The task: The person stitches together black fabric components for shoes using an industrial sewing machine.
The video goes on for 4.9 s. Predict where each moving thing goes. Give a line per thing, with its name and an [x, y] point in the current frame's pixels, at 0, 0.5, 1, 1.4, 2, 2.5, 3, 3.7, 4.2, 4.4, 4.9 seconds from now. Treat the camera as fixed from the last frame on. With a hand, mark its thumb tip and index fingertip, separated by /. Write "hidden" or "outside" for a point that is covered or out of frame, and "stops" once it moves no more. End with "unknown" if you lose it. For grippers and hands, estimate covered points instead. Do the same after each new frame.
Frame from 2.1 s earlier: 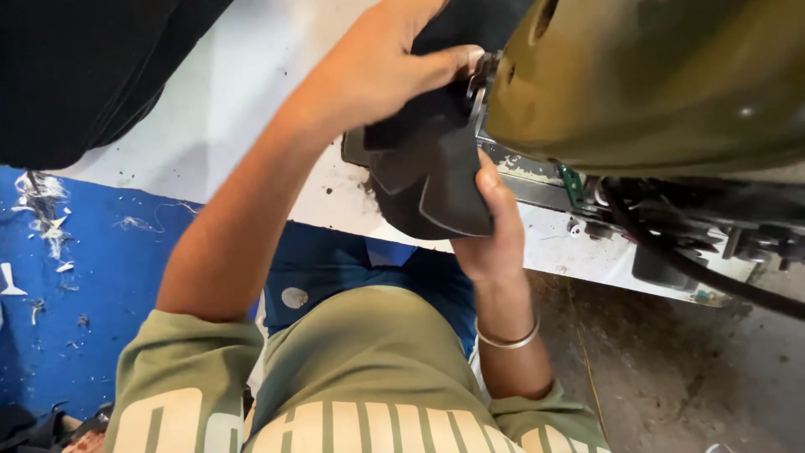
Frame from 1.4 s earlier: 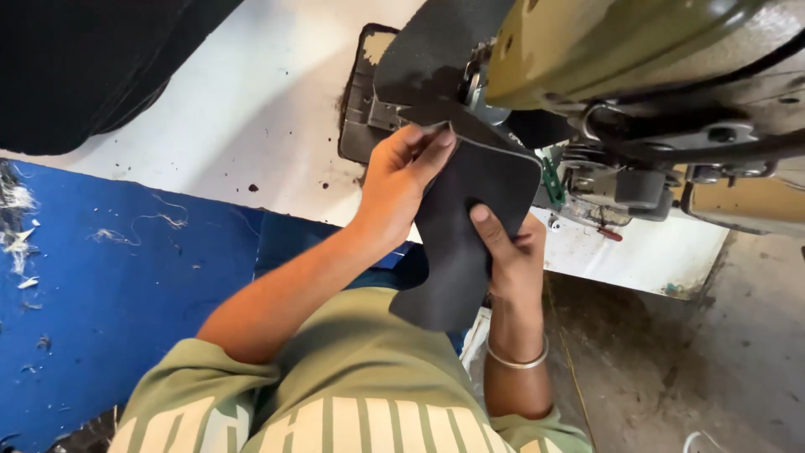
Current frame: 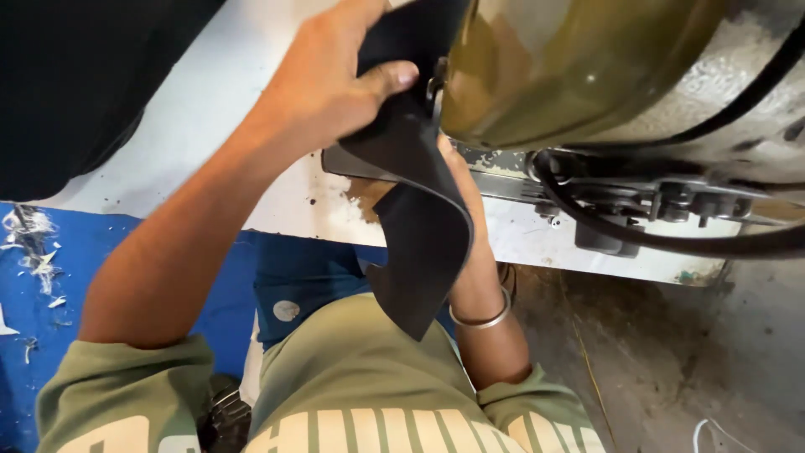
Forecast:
black fabric shoe upper: [413, 170] [407, 127] [383, 152] [393, 143] [374, 130] [349, 123] [256, 170] stops
black fabric shoe upper: hidden hidden hidden hidden hidden hidden hidden [321, 184] [322, 200] [321, 214] [322, 252]
left hand: [415, 72]/outside [458, 20]/outside [412, 41]/outside [405, 127]/[394, 78] [409, 87]/[400, 33] [426, 38]/outside outside [332, 243]/[310, 212] [335, 253]/[334, 209] [330, 272]/[348, 259] [340, 291]/[337, 277]
right hand: [445, 141]/[414, 133] [457, 142]/[438, 159] [434, 153]/[432, 171] [436, 162]/[427, 154] [439, 147]/[436, 164] [739, 225]/[787, 249] [486, 225]/[497, 218] [387, 227]/[412, 196] [364, 261]/[356, 233] [381, 250]/[365, 240] [423, 241]/[428, 240]

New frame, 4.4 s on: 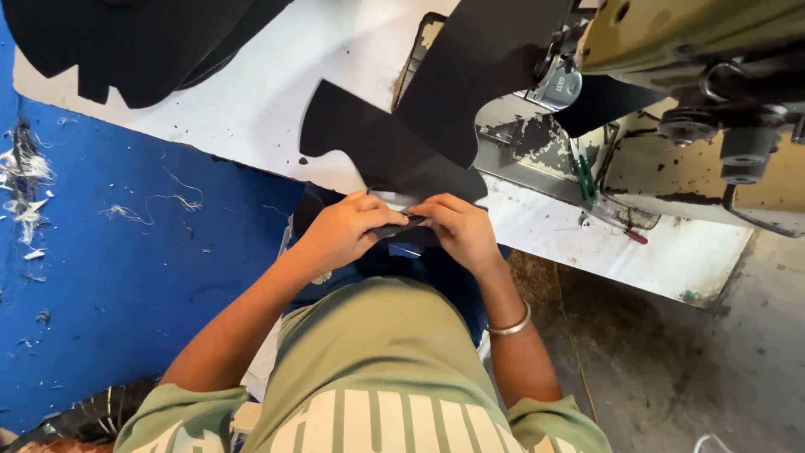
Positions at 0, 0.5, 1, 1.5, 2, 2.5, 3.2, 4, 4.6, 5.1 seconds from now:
black fabric shoe upper: [384, 176] [381, 211] [391, 223] [387, 246] [394, 243] [399, 249] [443, 227] [477, 81] [484, 87] [487, 112]
left hand: [382, 233]/[406, 221] [394, 250]/[393, 237] [394, 265]/[394, 253] [395, 266]/[377, 255] [406, 280]/[404, 265] [404, 283]/[400, 272] [483, 194]/[476, 170] [536, 31]/outside [529, 19]/outside [500, 132]/[499, 133]
right hand: [429, 223]/[417, 210] [478, 217]/[483, 217] [429, 261]/[430, 249] [421, 270]/[424, 265] [430, 248]/[447, 234] [414, 290]/[417, 275] [489, 229]/[486, 191] [526, 95]/[513, 79] [528, 95]/[544, 116] [500, 193]/[506, 165]

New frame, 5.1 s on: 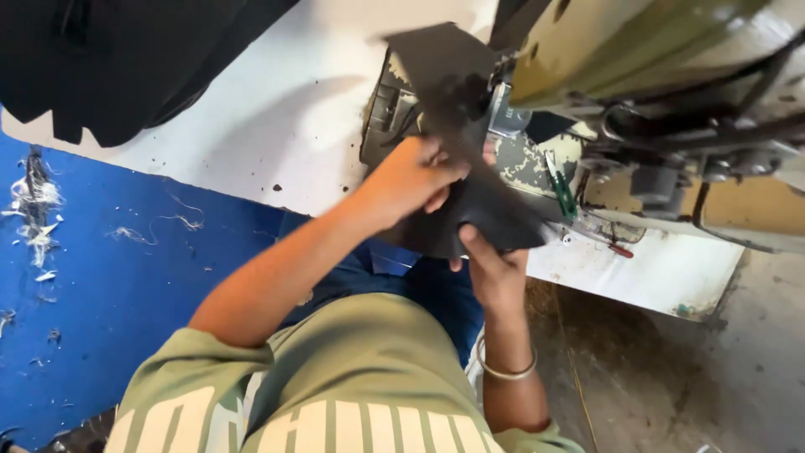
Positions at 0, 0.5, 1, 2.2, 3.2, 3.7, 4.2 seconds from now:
black fabric shoe upper: [453, 151] [463, 161] [455, 145] [447, 127] [459, 157] [489, 185] [488, 179]
left hand: [465, 171]/[465, 170] [466, 151]/[472, 159] [420, 78]/[479, 136] [472, 134]/[451, 91] [411, 91]/[425, 97] [472, 150]/[472, 164] [472, 174]/[442, 192]
right hand: [466, 229]/[474, 199] [486, 214]/[501, 185] [505, 232]/[481, 194] [498, 194]/[455, 163] [470, 208]/[469, 187] [503, 225]/[495, 217] [460, 196]/[458, 178]

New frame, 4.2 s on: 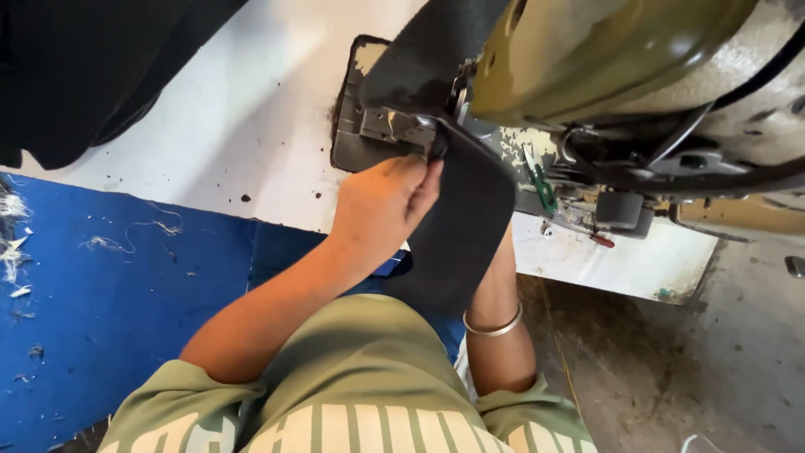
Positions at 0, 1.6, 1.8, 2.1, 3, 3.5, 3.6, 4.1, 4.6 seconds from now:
black fabric shoe upper: [459, 170] [390, 143] [398, 157] [403, 156] [398, 147] [417, 137] [414, 127] [388, 111] [387, 126]
right hand: [435, 189]/[432, 171] [456, 121]/[437, 148] [455, 130]/[435, 136] [457, 141]/[433, 117] [448, 160]/[447, 137] [469, 157]/[468, 155] [489, 163]/[495, 153] [739, 226]/[791, 253] [452, 226]/[463, 216]

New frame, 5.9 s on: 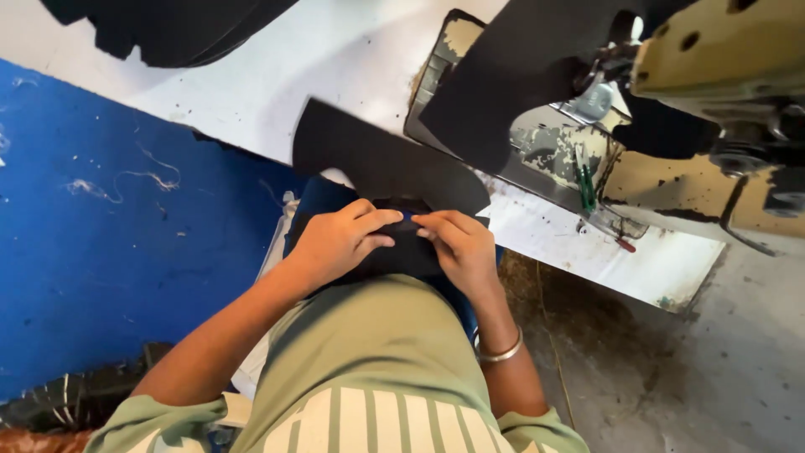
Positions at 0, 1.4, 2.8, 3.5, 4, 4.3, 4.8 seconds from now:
black fabric shoe upper: [384, 189] [391, 223] [434, 230] [437, 253] [429, 248] [423, 243] [428, 231]
left hand: [389, 243]/[395, 217] [401, 263]/[403, 252] [336, 248]/[306, 209] [413, 291]/[392, 243] [424, 285]/[412, 273] [430, 290]/[430, 263] [436, 281]/[433, 264]
right hand: [431, 233]/[418, 218] [429, 256]/[431, 249] [496, 228]/[499, 226] [440, 273]/[452, 265] [450, 279]/[456, 273] [445, 259]/[448, 259] [450, 277]/[457, 260]

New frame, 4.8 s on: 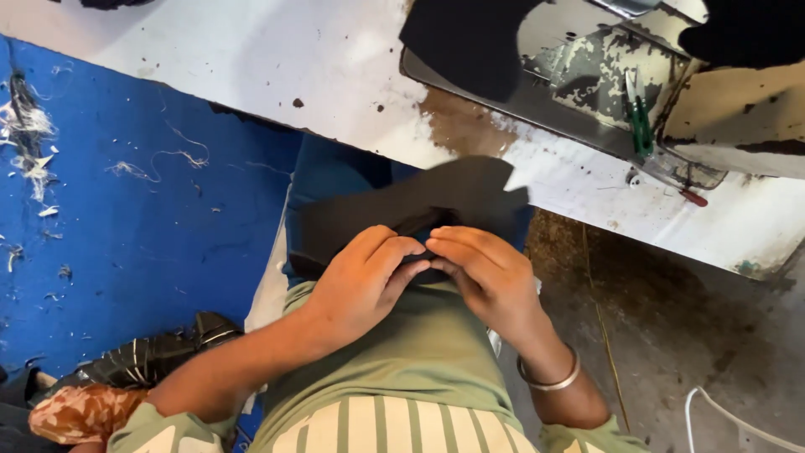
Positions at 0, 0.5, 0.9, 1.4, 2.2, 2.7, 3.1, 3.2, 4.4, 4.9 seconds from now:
black fabric shoe upper: [409, 214] [462, 200] [479, 121] [479, 48] outside [520, 70] [500, 86] [486, 69] [486, 41] [512, 35]
left hand: [422, 267]/[415, 249] [458, 211]/[459, 190] [533, 73]/[532, 24] outside outside [526, 76]/[539, 70] [498, 83]/[494, 91] [495, 63]/[495, 62] [518, 53]/outside outside
right hand: [434, 263]/[438, 245] [484, 223]/[494, 209] [527, 135]/[531, 94] [536, 66]/[531, 41] [510, 131]/[574, 58] [545, 149]/[557, 118] [544, 153]/[570, 122] [544, 162]/[568, 124] [539, 124]/[485, 107] [560, 83]/[509, 58]

